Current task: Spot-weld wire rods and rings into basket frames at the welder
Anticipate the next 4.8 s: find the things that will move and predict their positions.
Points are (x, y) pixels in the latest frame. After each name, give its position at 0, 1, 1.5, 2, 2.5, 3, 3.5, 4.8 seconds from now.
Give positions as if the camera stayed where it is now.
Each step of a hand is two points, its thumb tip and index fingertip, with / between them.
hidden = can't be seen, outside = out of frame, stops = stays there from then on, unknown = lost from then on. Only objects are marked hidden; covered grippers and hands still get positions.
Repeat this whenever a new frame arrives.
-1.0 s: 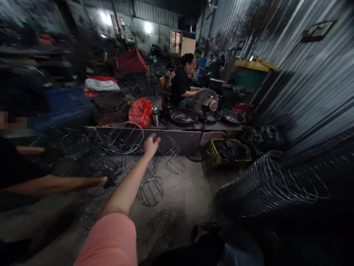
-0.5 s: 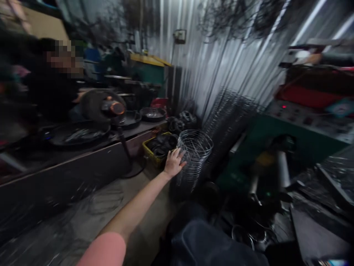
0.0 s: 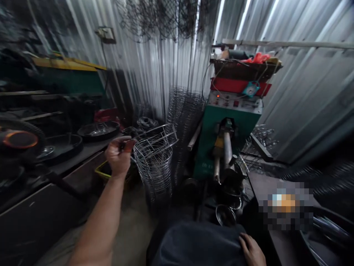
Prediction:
round wire basket frame: (155, 140) (213, 230) (215, 223) (216, 217) (212, 220) (200, 220) (201, 207) (206, 210)
long curved wire handle: hidden hidden hidden outside outside (229, 207) (213, 237) (220, 196)
left hand: (133, 139)/(128, 138) (223, 235)/(214, 216) unknown
right hand: (239, 238)/(238, 234) (233, 245)/(226, 234) outside outside outside (264, 231)/(257, 225) (224, 233)/(219, 230) (236, 199)/(233, 199)

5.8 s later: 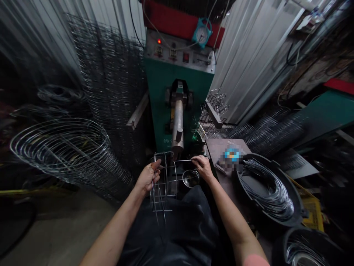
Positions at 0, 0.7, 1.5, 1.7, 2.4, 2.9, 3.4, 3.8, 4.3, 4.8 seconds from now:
round wire basket frame: (164, 181) (165, 177) (159, 176) (161, 174) (162, 172) (162, 171) (129, 214) (145, 215) (141, 222) (136, 222)
long curved wire handle: (179, 161) (185, 163) (181, 162) (181, 162) (182, 158) (183, 157) (180, 175) (189, 209) (182, 192) (177, 191)
left hand: (161, 160)/(158, 167) (162, 160)/(158, 165) (158, 154)/(157, 162) (159, 154)/(158, 161) (163, 149)/(160, 158) (163, 149)/(160, 157) (117, 175)/(134, 173) (127, 263)/(132, 222) (136, 207)/(130, 207) (125, 218)/(124, 202)
right hand: (193, 160)/(190, 161) (154, 211)/(153, 200) (188, 167)/(186, 167) (190, 166)/(188, 166) (192, 161)/(190, 162) (191, 161)/(189, 162) (208, 185)/(208, 188) (202, 186)/(203, 189) (208, 184)/(204, 181) (201, 180)/(199, 175)

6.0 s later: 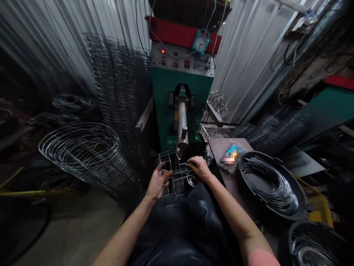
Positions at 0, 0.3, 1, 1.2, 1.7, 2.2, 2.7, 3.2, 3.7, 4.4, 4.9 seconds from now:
round wire basket frame: (173, 178) (174, 177) (173, 177) (172, 174) (172, 171) (172, 170) (173, 169) (162, 189) outside (176, 250) (178, 240)
long curved wire handle: (187, 168) (187, 166) (189, 163) (190, 162) (188, 160) (187, 158) (187, 157) (189, 175) (176, 181) (179, 165) (181, 161)
left hand: (172, 171)/(165, 164) (173, 167)/(166, 161) (172, 164)/(167, 162) (173, 163)/(167, 162) (172, 163)/(167, 161) (170, 160)/(165, 159) (171, 155)/(166, 156) (147, 179)/(151, 174) (153, 195)/(157, 166) (167, 169)/(169, 164) (171, 167)/(176, 161)
right hand: (186, 164)/(186, 165) (186, 162)/(187, 162) (194, 161)/(194, 158) (198, 161)/(200, 164) (191, 161)/(194, 163) (190, 157)/(193, 160) (190, 154)/(192, 156) (206, 181)/(206, 172) (187, 182)/(188, 178) (193, 168)/(191, 167) (191, 165)/(186, 162)

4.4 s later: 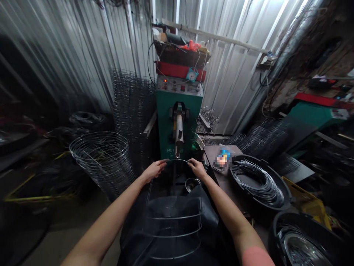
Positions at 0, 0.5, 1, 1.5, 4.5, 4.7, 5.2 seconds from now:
round wire basket frame: (174, 228) (176, 221) (174, 216) (173, 219) (163, 198) (156, 197) (157, 194)
long curved wire handle: (177, 160) (178, 159) (178, 157) (178, 158) (183, 178) (177, 177) (177, 172)
small bent wire piece: hidden hidden hidden hidden (221, 185) (191, 175) (187, 173)
left hand: (167, 163)/(169, 160) (171, 162)/(174, 158) (170, 159)/(173, 157) (171, 159)/(173, 157) (163, 200)/(162, 200) (158, 204)/(152, 204) (155, 201)/(151, 200)
right hand: (188, 163)/(187, 163) (186, 162)/(182, 160) (185, 160)/(181, 159) (185, 160)/(182, 160) (216, 186)/(215, 189) (190, 178)/(189, 181) (184, 175)/(184, 178)

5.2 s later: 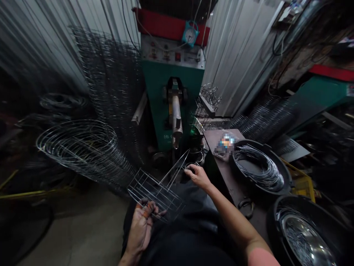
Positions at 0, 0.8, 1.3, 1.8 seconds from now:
round wire basket frame: (155, 195) (161, 186) (161, 180) (161, 176)
long curved wire handle: (176, 168) (178, 161) (175, 156) (175, 153)
small bent wire piece: (188, 167) (181, 157) (178, 149) (179, 150)
left hand: (153, 204)/(149, 202) (157, 190)/(154, 190) (159, 181)/(154, 182) (160, 177)/(155, 178)
right hand: (185, 170)/(186, 173) (182, 157)/(183, 162) (180, 151)/(181, 156) (181, 156)/(181, 159)

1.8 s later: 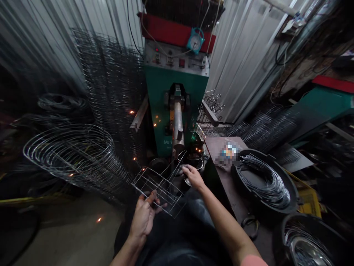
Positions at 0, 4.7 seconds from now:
right hand: (181, 169)/(181, 171) (286, 227)/(281, 227)

